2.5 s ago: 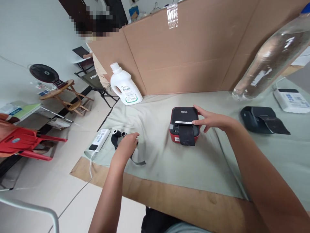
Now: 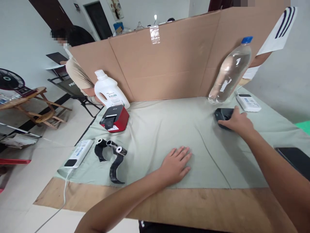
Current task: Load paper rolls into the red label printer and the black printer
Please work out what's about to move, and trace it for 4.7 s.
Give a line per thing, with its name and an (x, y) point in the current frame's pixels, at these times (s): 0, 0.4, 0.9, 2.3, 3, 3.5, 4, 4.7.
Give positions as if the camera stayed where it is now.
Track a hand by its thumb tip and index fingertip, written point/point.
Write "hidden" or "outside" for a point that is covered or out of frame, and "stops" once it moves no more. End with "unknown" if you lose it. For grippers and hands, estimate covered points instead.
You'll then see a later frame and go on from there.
small black printer: (225, 118) (170, 125) (168, 129) stops
black paper roll with white core: hidden hidden hidden hidden (168, 124) (168, 123) (168, 120) (167, 117)
left hand: (190, 169)/(193, 155) (192, 177)/(194, 161) (159, 136)/(161, 129) (156, 136)/(161, 129) (157, 136)/(161, 128) stops
right hand: (216, 119)/(235, 107) (165, 131)/(170, 115) (171, 117)/(170, 114) (177, 120)/(175, 123) (169, 105)/(169, 111) (170, 124)/(169, 124) (172, 118)/(171, 119) (169, 118)/(168, 116)

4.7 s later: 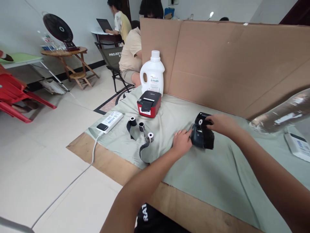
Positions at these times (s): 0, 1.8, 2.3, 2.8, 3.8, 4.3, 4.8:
small black printer: (202, 134) (202, 134) (202, 134) (204, 135) (205, 137) (250, 137) (280, 151)
black paper roll with white core: (151, 138) (204, 127) (201, 130) (203, 131) hidden hidden hidden
black paper roll with white core: (204, 124) (150, 122) stops
left hand: (188, 137)/(192, 130) (189, 139)/(192, 131) (190, 142)/(196, 131) (196, 146)/(201, 136) (195, 143)/(200, 139) (205, 164)/(211, 158) (205, 165)/(212, 158)
right hand: (207, 126)/(205, 123) (206, 126)/(195, 123) (204, 127)/(197, 124) (209, 119)/(205, 117) (200, 133)/(201, 125) (239, 139)/(249, 130) (262, 146)/(285, 142)

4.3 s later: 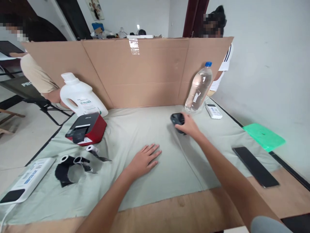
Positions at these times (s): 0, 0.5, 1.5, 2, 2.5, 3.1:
red label printer with black lid: (88, 129) (88, 129) (97, 123) (152, 134) (150, 138) (150, 137)
small black printer: (178, 122) (201, 122) (204, 123) stops
left hand: (158, 162)/(162, 152) (158, 163)/(163, 153) (86, 124)/(87, 124) (142, 144)/(140, 135) (139, 149)/(139, 138) (135, 145)/(141, 145)
right hand: (176, 126)/(180, 115) (193, 122)/(204, 113) unknown

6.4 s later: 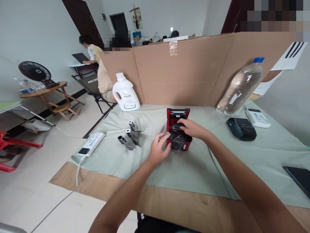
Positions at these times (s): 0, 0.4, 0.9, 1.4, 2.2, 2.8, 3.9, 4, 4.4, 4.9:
red label printer with black lid: (179, 135) (179, 135) (179, 133) (179, 131) (179, 132) (179, 132) (146, 115) (139, 114) (129, 115) (129, 115)
black paper roll with white core: (177, 127) (177, 131) (178, 134) hidden hidden hidden hidden hidden hidden hidden
black paper roll with white core: (131, 125) (131, 125) (131, 125) (131, 125) (129, 123) (107, 143) (111, 150) stops
left hand: (168, 143)/(170, 134) (171, 143)/(175, 139) (172, 146)/(179, 144) (172, 145)/(175, 137) (135, 121)/(132, 119) (106, 143)/(110, 136) (134, 116)/(138, 113) (128, 113)/(131, 112) (119, 115)/(122, 114) (112, 115)/(113, 110)
right hand: (182, 127)/(177, 124) (180, 130)/(178, 130) (188, 113)/(187, 115) (187, 128)/(188, 120) (191, 130)/(188, 123) (190, 130)/(187, 124) unknown

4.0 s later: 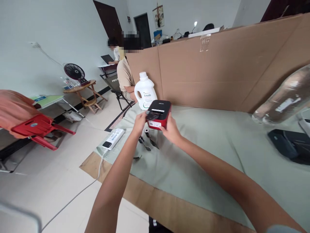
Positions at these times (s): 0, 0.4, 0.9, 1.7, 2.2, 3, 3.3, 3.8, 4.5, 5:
red label printer with black lid: (159, 115) (147, 115) stops
small black printer: (291, 145) (291, 145) (291, 145) (215, 133) (197, 134) (197, 137) (197, 137) (197, 136) stops
left hand: (148, 113)/(151, 112) (138, 114)/(141, 113) (133, 114)/(134, 109) (207, 195)/(214, 179) (207, 196)/(213, 179) (185, 136)/(190, 130) (184, 137)/(189, 131) (186, 134)/(189, 131) (190, 134)/(190, 131) (191, 134)/(190, 131)
right hand: (156, 124)/(163, 109) (148, 125)/(154, 113) (190, 125)/(195, 113) (211, 141)/(229, 126) (189, 140)/(205, 126) (208, 137)/(208, 124) (208, 143)/(209, 125) (210, 140)/(207, 127) (207, 114)/(207, 117) (202, 133)/(200, 131)

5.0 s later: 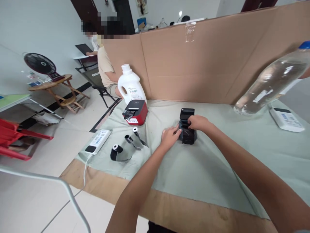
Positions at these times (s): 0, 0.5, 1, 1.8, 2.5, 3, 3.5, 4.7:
black paper roll with white core: (186, 125) (158, 116) (147, 135) stops
black paper roll with white core: (116, 150) (116, 150) (116, 150) (115, 149) (132, 136) (176, 121) (188, 121) hidden
left hand: (180, 130)/(180, 126) (180, 131)/(179, 128) (182, 131)/(180, 123) (181, 131)/(180, 124) (175, 129)/(176, 121) (175, 118)/(177, 120) (192, 134)/(183, 122) (191, 141)/(194, 136)
right hand: (190, 127)/(188, 126) (158, 112)/(157, 110) (143, 133)/(146, 130) (113, 146)/(114, 148) (135, 137)/(128, 135) (184, 123)/(178, 124) (191, 119)/(185, 120) (191, 124)/(185, 122)

